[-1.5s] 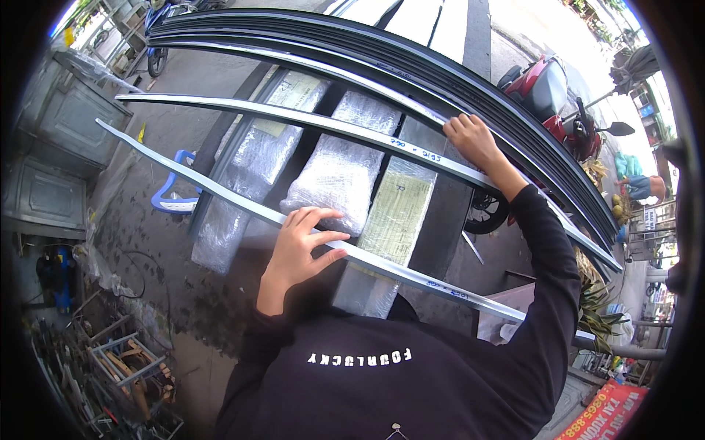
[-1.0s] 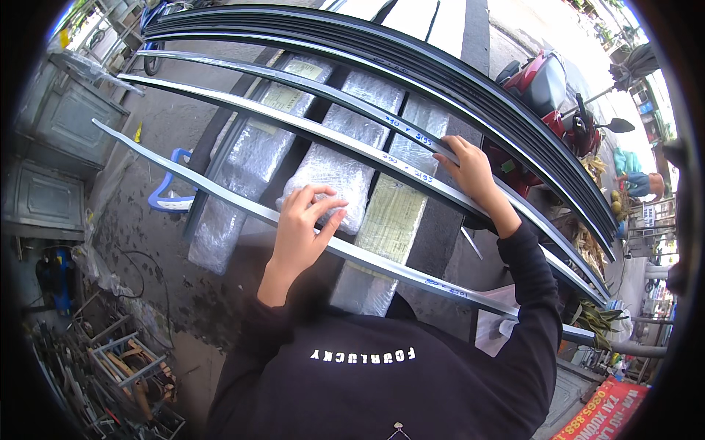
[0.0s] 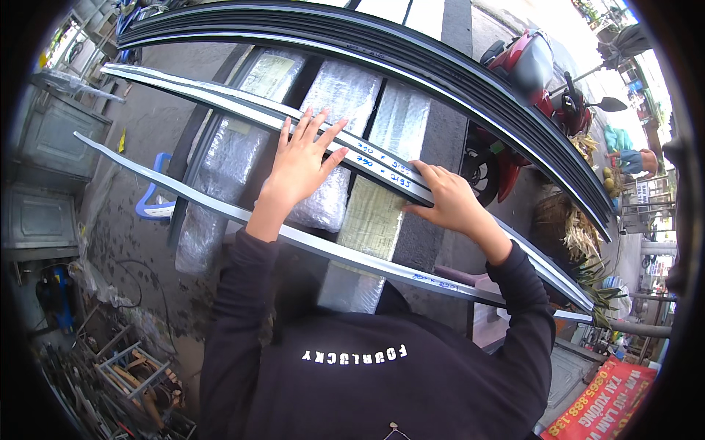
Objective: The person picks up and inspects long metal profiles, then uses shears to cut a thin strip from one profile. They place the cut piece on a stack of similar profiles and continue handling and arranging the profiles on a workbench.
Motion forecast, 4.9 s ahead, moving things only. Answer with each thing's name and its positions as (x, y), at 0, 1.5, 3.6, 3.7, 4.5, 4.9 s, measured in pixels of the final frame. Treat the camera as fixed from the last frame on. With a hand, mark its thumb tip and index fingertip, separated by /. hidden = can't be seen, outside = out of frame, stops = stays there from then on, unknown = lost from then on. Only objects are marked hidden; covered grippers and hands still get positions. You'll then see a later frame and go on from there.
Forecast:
long black and silver profile marked 2501: hidden (334, 79) (355, 78) stops
long black and silver profile marked 2180: hidden (346, 59) (364, 51) (364, 52) (354, 41) (351, 54)
right hand: (409, 203)/(419, 166) (432, 117)/(441, 138) (468, 113)/(471, 87) (468, 112)/(471, 87) (482, 91)/(488, 68) (471, 108)/(475, 88)

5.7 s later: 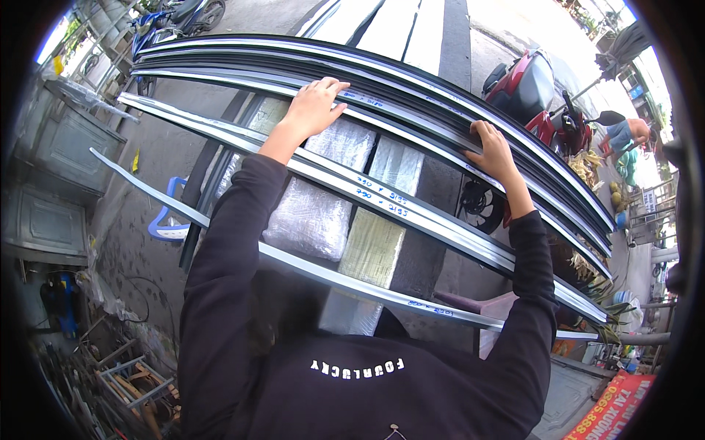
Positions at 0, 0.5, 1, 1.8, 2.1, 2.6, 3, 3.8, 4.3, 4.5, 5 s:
long black and silver profile marked 2180: (361, 99) (373, 110) (369, 111) (362, 114) stops
long black and silver profile marked 2180: (365, 89) (376, 99) (374, 91) (370, 109) (362, 106) stops
long silver and black profile marked 2233: hidden (384, 80) (384, 80) (383, 80) (380, 77) (374, 84) (386, 91) (366, 206) (353, 222) (352, 224) (358, 204)
left hand: (345, 106)/(346, 84) (367, 107)/(363, 90) (366, 109)/(365, 91) (368, 106)/(366, 89) (352, 112)/(354, 89) (319, 61)/(331, 72) (309, 63)/(319, 64) (238, 149)/(251, 145) (253, 179)/(261, 177) (256, 182)/(264, 178) (248, 162)/(260, 157)
right hand: (470, 154)/(474, 129) (479, 140)/(481, 145) (479, 145)/(483, 142) (487, 149)/(494, 135) (500, 147)/(506, 138) (505, 146)/(504, 163) (520, 153)/(518, 184) (509, 297)/(498, 266) (494, 304)/(484, 276) (491, 302)/(482, 275) (511, 291)/(505, 262)

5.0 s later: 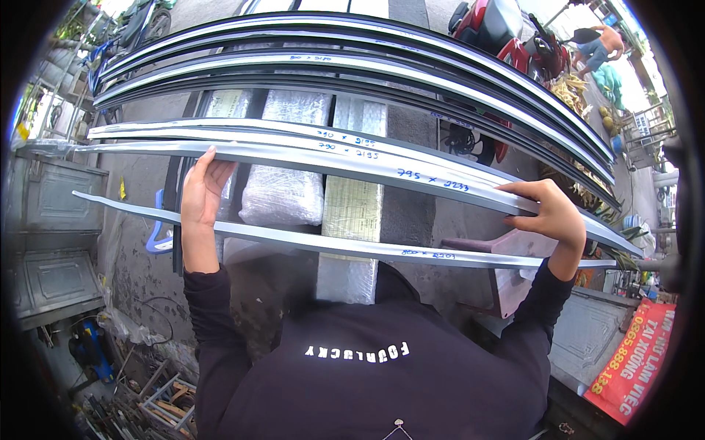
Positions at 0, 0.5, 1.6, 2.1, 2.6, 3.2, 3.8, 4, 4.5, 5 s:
long silver and black profile marked 2233: (325, 161) (320, 126) (317, 139) (316, 135) (298, 107) (295, 97) (309, 110) stops
long silver and black profile marked 2233: (317, 22) (317, 22) (316, 16) (318, 9) (298, 91) (296, 87) (309, 103) stops
left hand: (208, 149)/(220, 142) (215, 110)/(235, 113) (247, 115)/(260, 120) (247, 112)/(260, 114) (257, 83)/(280, 95) (282, 93)/(286, 96) (293, 88)/(295, 71) (293, 88)/(292, 75) (291, 78)/(292, 73) (290, 72)/(290, 51)
right hand: (513, 222)/(500, 190) (474, 69)/(478, 71) (397, 38)/(405, 29) (424, 31)/(435, 16) (442, 130)/(450, 103) (416, 135)/(424, 99) (411, 142)/(415, 111) (432, 112)/(435, 101) (465, 129)/(466, 102) (472, 125)/(476, 90)

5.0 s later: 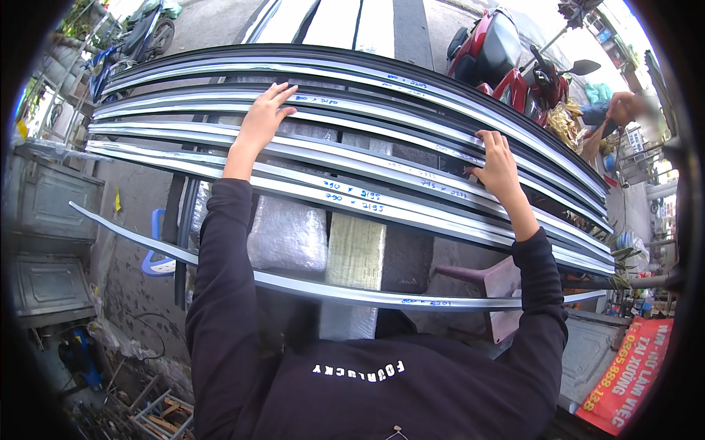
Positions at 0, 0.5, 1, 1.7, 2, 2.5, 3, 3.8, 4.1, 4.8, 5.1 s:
long black and silver profile marked 2501: (317, 117) (312, 115) (312, 115) (317, 119) (328, 120) (351, 165) (323, 269) (318, 276) stops
pair of long black and silver profiles: (327, 52) (327, 52) (327, 52) (327, 52) (327, 52) (327, 52) (327, 52) (330, 51) (332, 48) (333, 36) (333, 40)
left hand: (294, 110)/(295, 87) (296, 123)/(292, 93) (293, 123)/(292, 95) (281, 122)/(280, 113) (280, 118)/(283, 101) (211, 138)/(215, 114) (255, 269)/(247, 249) (250, 259)/(245, 253) stops
right hand: (472, 169)/(479, 135) (462, 167)/(466, 135) (459, 153)/(467, 132) (473, 165)/(478, 142) (476, 169)/(475, 146) (520, 229)/(526, 203) (462, 306)/(459, 269) (401, 68)/(413, 59) (402, 67)/(413, 71) (402, 69)/(403, 47) (404, 67)/(404, 48)

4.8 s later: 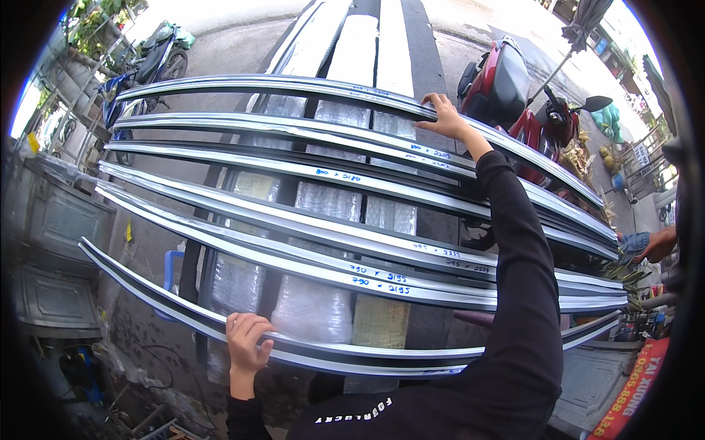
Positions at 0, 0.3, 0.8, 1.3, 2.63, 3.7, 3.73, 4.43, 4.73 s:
long silver metal profile marked 2501: (344, 363) (344, 363) (344, 363) (344, 363) (288, 363) outside outside outside outside
long black and silver profile marked 2501: (344, 349) (344, 349) (344, 349) (344, 349) (290, 345) (227, 383) (215, 400) outside outside
left hand: (276, 337)/(270, 331) (275, 334)/(270, 329) (277, 332)/(269, 329) (278, 330)/(270, 327) (255, 327)/(238, 324) (196, 415)/(192, 402) (192, 431)/(188, 419) outside outside
right hand: (421, 125)/(422, 101) (423, 123)/(423, 101) (421, 122)/(425, 100) (420, 167)/(421, 139) (419, 151)/(424, 127) (460, 399)/(448, 359) (446, 405)/(432, 366) outside outside

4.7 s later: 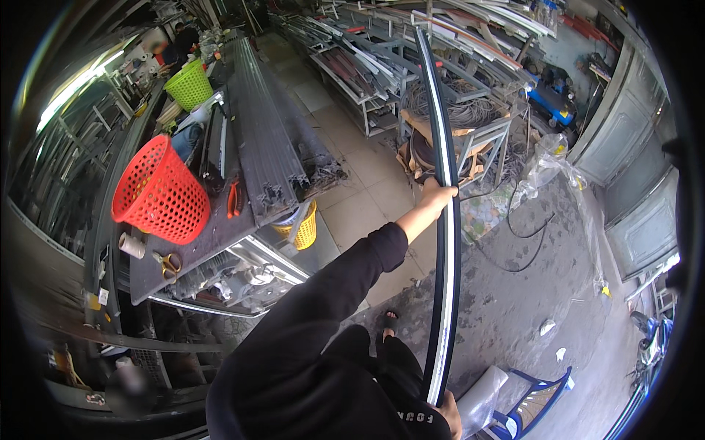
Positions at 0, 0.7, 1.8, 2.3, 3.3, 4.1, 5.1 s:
long silver metal profile marked 2501: (449, 209) (326, 113) (296, 139) (283, 121) (251, 112) stops
long black and silver profile marked 2501: (457, 209) (334, 112) (305, 137) (292, 120) (441, 85) (418, 57) hidden
left hand: (453, 191)/(451, 189) (331, 90)/(331, 91) (310, 132)/(294, 116) (287, 129)/(259, 124) (499, 165)/(494, 169) (361, 164)/(355, 165) (261, 84)/(243, 83)
right hand: (420, 407)/(429, 396) (368, 326)/(388, 306) (336, 237)/(360, 204) (348, 247)/(364, 221) (507, 198)/(513, 182) (529, 173)/(533, 164) (279, 50)/(279, 52)

